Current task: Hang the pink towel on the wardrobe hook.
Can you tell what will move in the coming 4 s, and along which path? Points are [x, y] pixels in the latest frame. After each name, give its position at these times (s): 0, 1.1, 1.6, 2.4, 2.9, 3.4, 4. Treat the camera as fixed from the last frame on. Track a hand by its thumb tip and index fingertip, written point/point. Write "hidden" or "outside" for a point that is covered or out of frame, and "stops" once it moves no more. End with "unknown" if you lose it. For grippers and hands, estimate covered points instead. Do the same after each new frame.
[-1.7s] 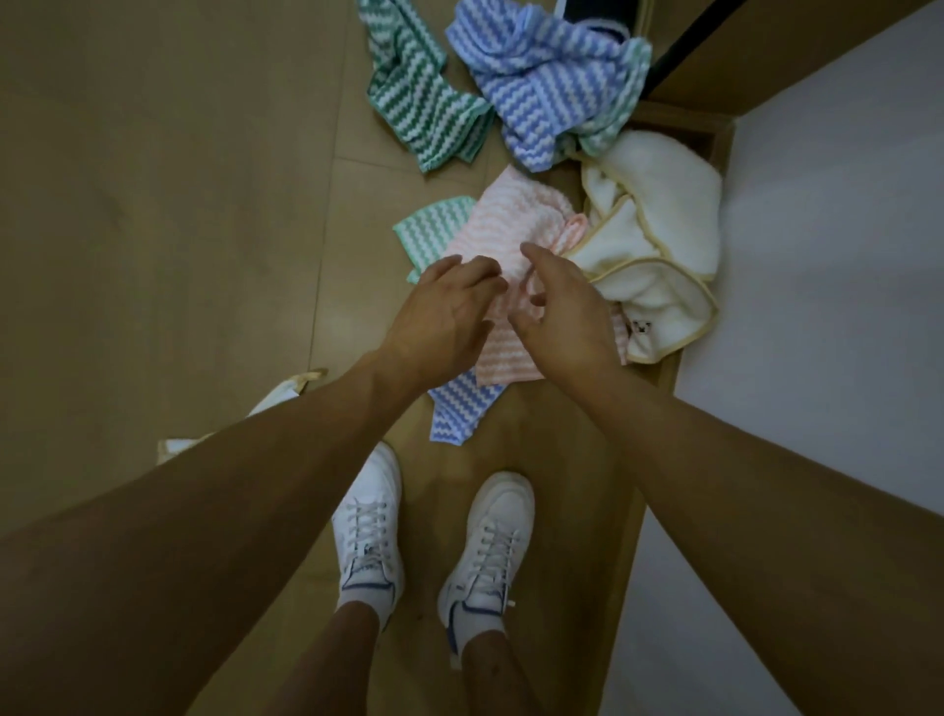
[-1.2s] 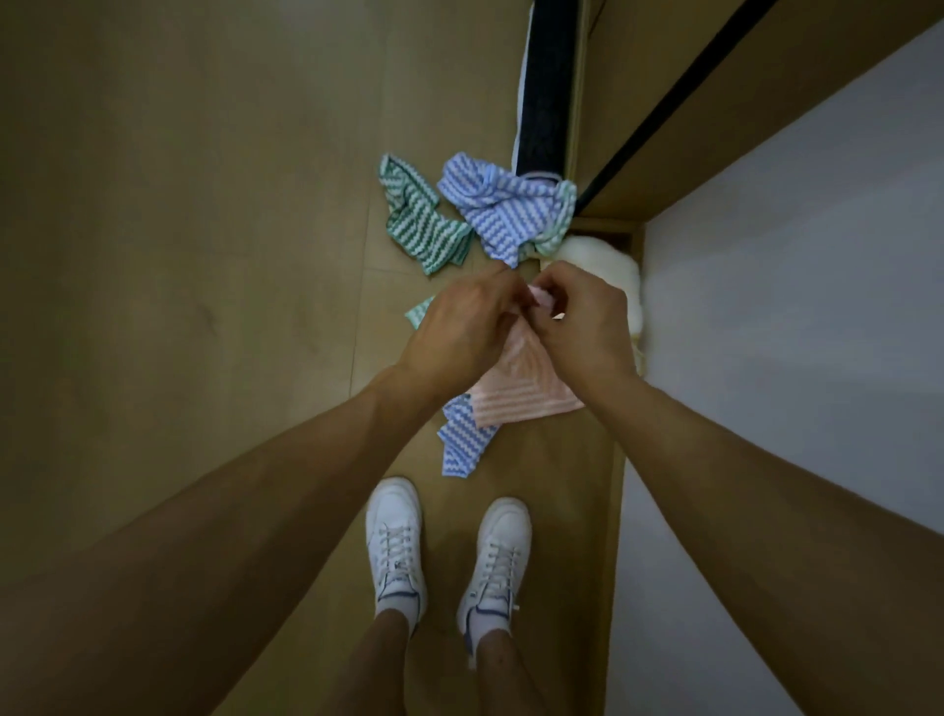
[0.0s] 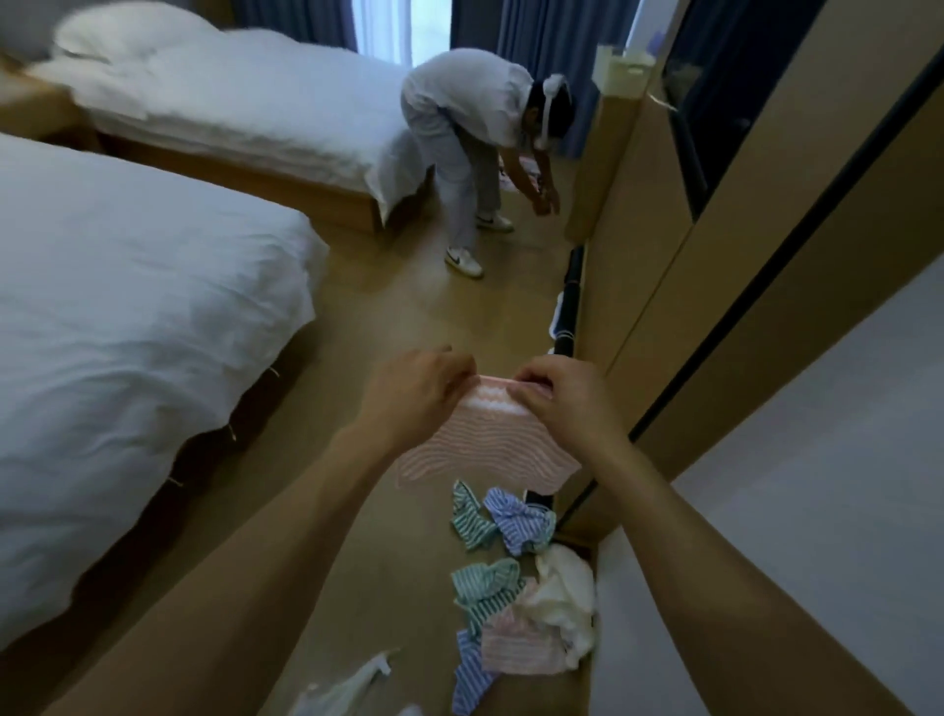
pink striped towel: [487, 440] outside hidden hidden hidden hidden hidden
right hand: [511, 384]/[514, 389] outside unknown

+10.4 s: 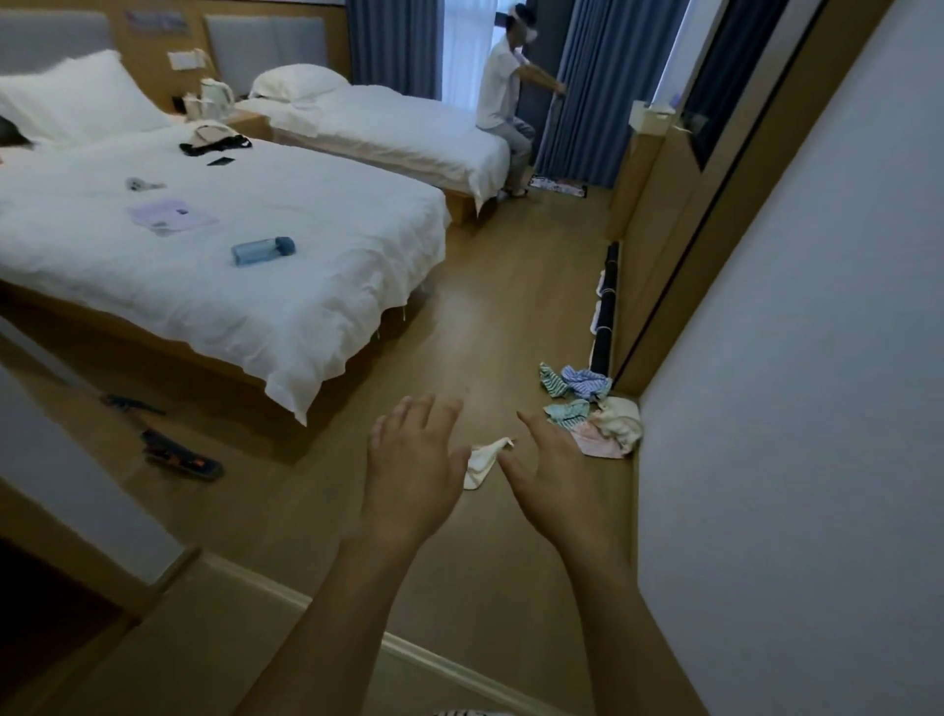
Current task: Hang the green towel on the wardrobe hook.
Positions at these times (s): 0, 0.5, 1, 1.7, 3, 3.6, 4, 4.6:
light green striped towel: [566, 412] [566, 412] [566, 412] [566, 412] [566, 412] [575, 409] [584, 396] [613, 327]
left hand: [467, 439]/[458, 390] [608, 406]/[602, 369] [636, 347]/[635, 322] [612, 310]/[610, 294] [566, 400]/[563, 395] [574, 415]/[572, 406] [584, 397]/[582, 394] [609, 311]/[612, 312]
right hand: [502, 446]/[521, 402] [636, 423]/[650, 392] [664, 364]/[676, 347] [647, 323]/[657, 316] [593, 393]/[595, 393] [585, 411]/[586, 407] [590, 399]/[593, 392] [618, 316]/[618, 315]

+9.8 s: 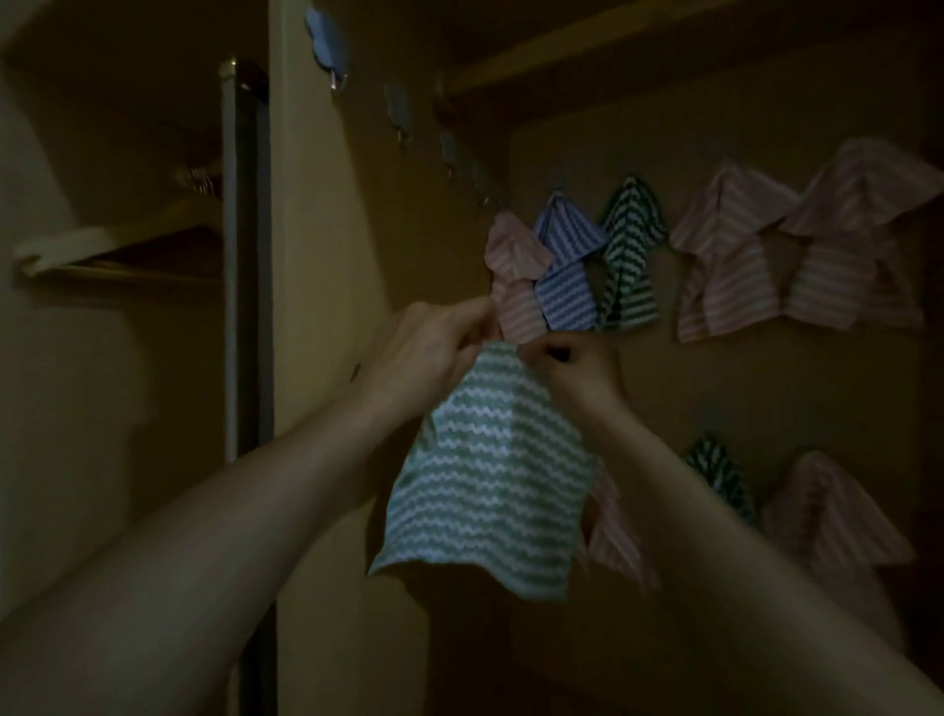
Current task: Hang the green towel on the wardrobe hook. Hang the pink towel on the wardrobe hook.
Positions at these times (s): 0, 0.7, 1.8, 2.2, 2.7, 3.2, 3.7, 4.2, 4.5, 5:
light green striped towel: [490, 472] [506, 323] [502, 306] [508, 289] [450, 300] [450, 300] [450, 300] hidden hidden hidden
left hand: [481, 346]/[488, 335] [488, 222]/[480, 227] [477, 231]/[473, 239] [487, 286]/[481, 265] [460, 349]/[458, 317] [451, 503]/[464, 440] outside unknown
right hand: [529, 344]/[536, 371] [524, 214]/[530, 224] [508, 247]/[507, 255] [527, 285]/[527, 288] [523, 362]/[539, 325] [579, 554]/[618, 468] unknown

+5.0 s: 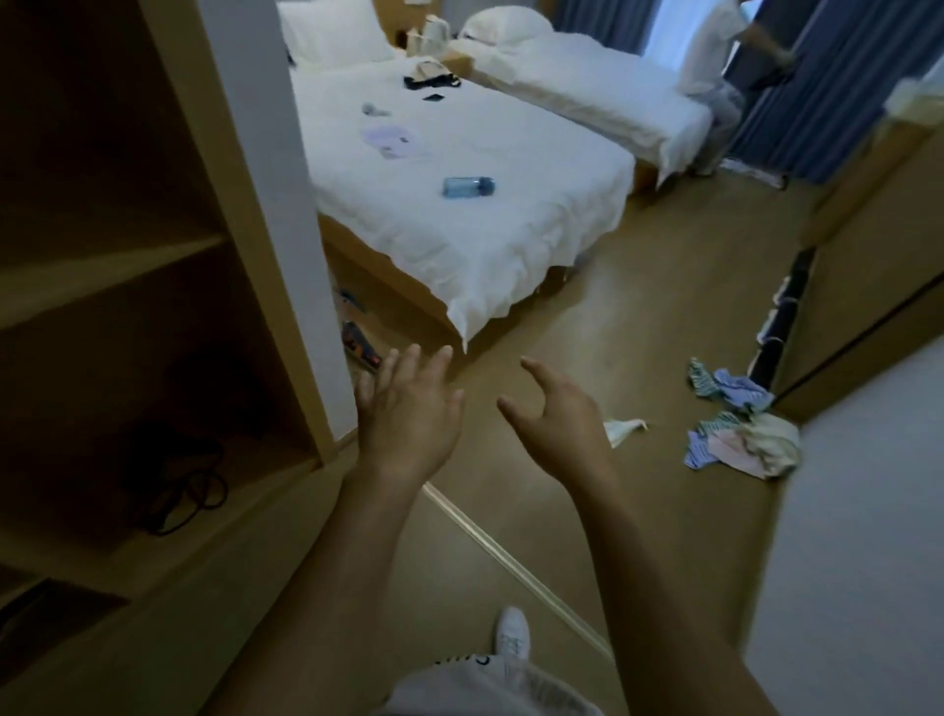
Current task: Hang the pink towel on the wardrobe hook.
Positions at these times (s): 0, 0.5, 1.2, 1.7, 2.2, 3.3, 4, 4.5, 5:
pink striped towel: [736, 452] [736, 452] [736, 452] [736, 452] [736, 452] [736, 452] [738, 452] [768, 413] [845, 307]
left hand: [461, 381]/[446, 336] [694, 366]/[682, 328] [901, 392]/[899, 363] [888, 316]/[888, 299] [849, 306]/[847, 291] [749, 409]/[746, 405] [719, 442]/[717, 437] [777, 402]/[779, 402] [870, 287]/[869, 285]
right hand: [499, 393]/[525, 351] [726, 385]/[744, 361] outside outside [911, 333]/[918, 333] [791, 413]/[787, 410] [753, 447]/[751, 443] [785, 399]/[786, 389] [864, 290]/[861, 294]

